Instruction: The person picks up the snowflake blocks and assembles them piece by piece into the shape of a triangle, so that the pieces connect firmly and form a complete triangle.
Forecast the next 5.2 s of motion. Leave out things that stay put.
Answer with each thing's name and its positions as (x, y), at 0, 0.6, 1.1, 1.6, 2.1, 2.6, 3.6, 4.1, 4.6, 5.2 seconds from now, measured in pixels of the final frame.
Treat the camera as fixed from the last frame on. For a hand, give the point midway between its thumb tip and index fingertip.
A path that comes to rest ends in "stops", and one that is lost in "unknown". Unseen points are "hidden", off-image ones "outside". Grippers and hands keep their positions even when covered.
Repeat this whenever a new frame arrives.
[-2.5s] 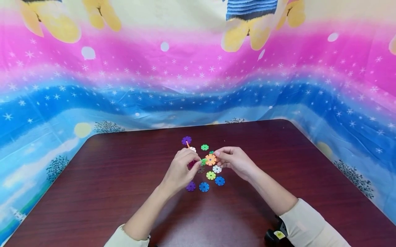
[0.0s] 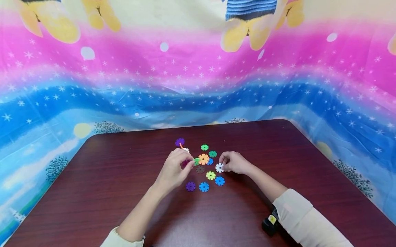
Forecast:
multicolored snowflake block assembly: (196, 161) (195, 164) (195, 164) (197, 165) (196, 164) (195, 164) (194, 164) (192, 163) (190, 163) (188, 163)
white snowflake block: (220, 167) (217, 158) (214, 159) (214, 161) (212, 159) (211, 160) (207, 160) (204, 160) (202, 160) (200, 160)
left hand: (196, 164) (196, 165) (195, 166) (197, 166) (196, 165) (195, 165) (207, 164) (204, 163) (202, 163) (200, 164)
right hand: (223, 166) (221, 158) (218, 159) (216, 161) (216, 161) (214, 161) (210, 163) (221, 141) (216, 144) (214, 153)

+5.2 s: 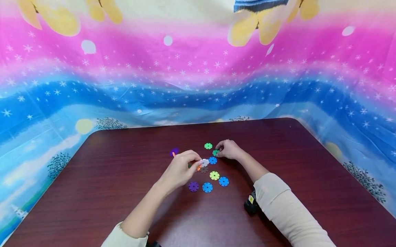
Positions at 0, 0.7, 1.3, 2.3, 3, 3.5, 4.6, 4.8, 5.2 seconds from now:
dark green snowflake block: (216, 153) (217, 152) (218, 153) (213, 161) (212, 158) stops
right hand: (218, 152) (221, 151) (222, 152) (218, 160) (217, 159) (215, 159) (219, 165) (221, 170) (224, 180)

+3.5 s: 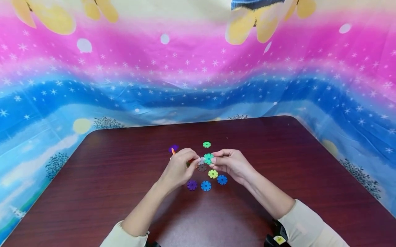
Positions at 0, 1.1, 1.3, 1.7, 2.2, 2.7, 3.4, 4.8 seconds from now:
blue snowflake block: (222, 180) (222, 180) (222, 180) (222, 180) (222, 180) (223, 180) (222, 172) (217, 162)
right hand: (213, 158) (217, 164) (219, 169) (222, 178) (223, 181) (225, 180) (226, 170) (222, 162)

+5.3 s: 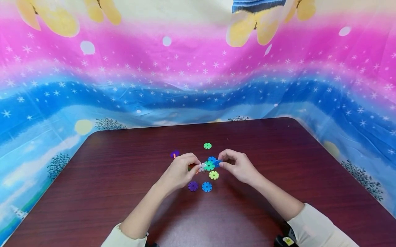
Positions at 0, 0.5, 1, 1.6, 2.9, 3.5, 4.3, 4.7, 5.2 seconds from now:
multicolored snowflake block assembly: (192, 167) (191, 166) (191, 165) (193, 156) (190, 160) (192, 163) (175, 158) (169, 161) (167, 163)
white snowflake block: (203, 167) (201, 167) (201, 165) (205, 155) (206, 157) (206, 157) (189, 151) (183, 154) (181, 157)
dark green snowflake block: (209, 166) (207, 167) (209, 165) (212, 156) (214, 155) (213, 154) (195, 147) (188, 150) (186, 153)
blue snowflake block: (217, 163) (215, 166) (216, 162) (220, 156) (221, 154) (220, 151) (201, 144) (194, 148) (192, 150)
left hand: (203, 169) (202, 168) (203, 166) (189, 149) (175, 138) (173, 140) (157, 139) (153, 141) (152, 143)
right hand: (221, 163) (219, 166) (219, 162) (224, 155) (226, 154) (225, 152) (214, 142) (209, 143) (209, 144)

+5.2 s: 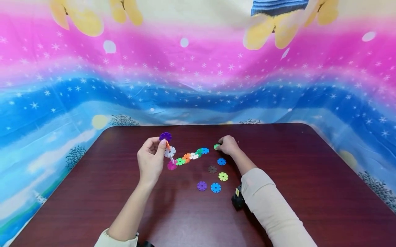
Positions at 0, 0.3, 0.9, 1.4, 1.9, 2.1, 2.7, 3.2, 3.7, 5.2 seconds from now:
multicolored snowflake block assembly: (180, 161) (181, 161) (184, 162) (190, 165) (200, 170) (202, 171) (202, 171) (204, 173) (206, 170) (190, 169)
white snowflake block: (194, 156) (195, 156) (197, 157) (203, 161) (214, 166) (215, 168) (216, 170) (218, 170) (220, 168) (201, 165)
dark green snowflake block: (199, 152) (200, 153) (202, 154) (209, 159) (220, 164) (222, 165) (222, 168) (224, 168) (225, 166) (206, 162)
blue snowflake block: (205, 150) (206, 151) (208, 153) (215, 157) (223, 161) (223, 162) (227, 169) (229, 168) (230, 166) (209, 161)
light green snowflake block: (217, 147) (217, 147) (218, 147) (219, 144) (218, 146) (215, 147) (212, 150) (211, 152) (213, 149) (197, 144)
left hand: (167, 141) (168, 141) (171, 141) (180, 143) (192, 149) (197, 151) (202, 154) (204, 155) (205, 153) (189, 149)
right hand: (220, 145) (220, 147) (221, 146) (222, 143) (220, 145) (218, 145) (214, 148) (213, 149) (214, 147) (224, 156)

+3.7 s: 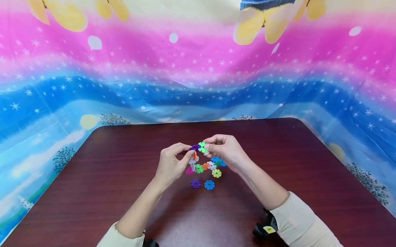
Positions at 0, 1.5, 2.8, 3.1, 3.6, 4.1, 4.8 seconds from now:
multicolored snowflake block assembly: (198, 168) (181, 167) (182, 168) (181, 168) (184, 169) (189, 170) (191, 173)
white snowflake block: (212, 165) (193, 163) (193, 164) (193, 164) (195, 166) (201, 168) (204, 171)
dark green snowflake block: (217, 163) (198, 160) (198, 161) (198, 162) (200, 163) (207, 166) (211, 169)
blue snowflake block: (222, 163) (201, 159) (202, 161) (201, 161) (204, 162) (211, 165) (214, 169)
light green snowflake block: (203, 147) (187, 142) (187, 143) (187, 143) (190, 144) (196, 146) (198, 149)
blue snowflake block: (215, 159) (215, 159) (215, 158) (216, 157) (216, 147) (212, 145) (208, 149)
left hand: (197, 152) (180, 147) (180, 149) (180, 148) (183, 149) (188, 150) (190, 152)
right hand: (206, 145) (216, 153) (218, 158) (219, 156) (221, 148) (216, 146) (210, 150)

